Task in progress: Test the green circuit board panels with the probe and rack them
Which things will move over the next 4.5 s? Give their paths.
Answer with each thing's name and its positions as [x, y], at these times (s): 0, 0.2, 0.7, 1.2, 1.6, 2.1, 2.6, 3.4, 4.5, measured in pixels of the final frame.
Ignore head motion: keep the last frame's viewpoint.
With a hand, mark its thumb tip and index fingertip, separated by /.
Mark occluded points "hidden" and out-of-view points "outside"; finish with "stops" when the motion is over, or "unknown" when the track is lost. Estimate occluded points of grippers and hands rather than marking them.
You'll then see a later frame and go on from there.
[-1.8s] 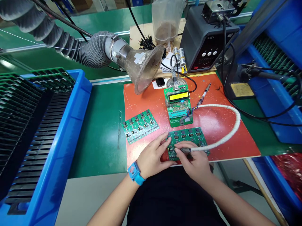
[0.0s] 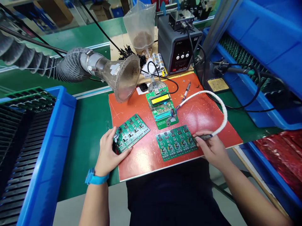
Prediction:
test probe with white-wrapped cable: [206, 137] [207, 137] [205, 137] [206, 137] [205, 137] [205, 136] [205, 136] [205, 136] [199, 139]
left hand: [130, 147]/[116, 127] [129, 146]/[117, 126] [130, 146]/[120, 127] [132, 146]/[118, 127] [127, 144]/[116, 128] [130, 144]/[113, 127] [130, 144]/[119, 132] [133, 145]/[122, 130] [133, 144]/[123, 130]
right hand: [197, 137]/[196, 135] [198, 138]/[196, 135] [195, 137]/[195, 137] [196, 137]/[194, 136] [196, 137]/[194, 136] [196, 137]/[194, 136] [196, 137]/[194, 135] [196, 136]/[194, 135] [190, 140]/[189, 139]

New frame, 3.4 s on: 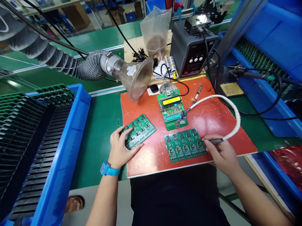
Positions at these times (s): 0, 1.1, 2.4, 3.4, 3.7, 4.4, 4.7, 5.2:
test probe with white-wrapped cable: [216, 141] [210, 143] stops
right hand: [206, 140]/[204, 139] [200, 143]/[199, 143] stops

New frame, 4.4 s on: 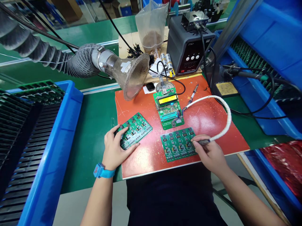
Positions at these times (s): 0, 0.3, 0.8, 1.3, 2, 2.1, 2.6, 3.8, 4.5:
test probe with white-wrapped cable: [204, 142] [204, 142] [204, 142] [205, 142] [198, 144] [198, 144] [197, 145] stops
right hand: [195, 141]/[193, 141] [195, 141]/[193, 141] [194, 141]/[193, 141] [194, 142]/[192, 140] [189, 145]/[188, 143] stops

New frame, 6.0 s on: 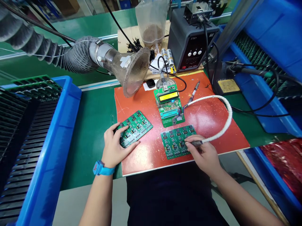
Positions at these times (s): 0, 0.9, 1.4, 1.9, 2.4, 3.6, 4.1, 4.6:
test probe with white-wrapped cable: [196, 143] [190, 144] stops
right hand: [188, 143]/[187, 143] [182, 144]/[181, 144] stops

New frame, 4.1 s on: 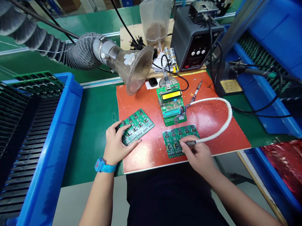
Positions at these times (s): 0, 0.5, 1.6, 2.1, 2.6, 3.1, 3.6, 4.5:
test probe with white-wrapped cable: [191, 143] [191, 143] [184, 147] stops
right hand: [182, 142]/[182, 143] [182, 142]/[182, 143] [176, 146]/[175, 146] stops

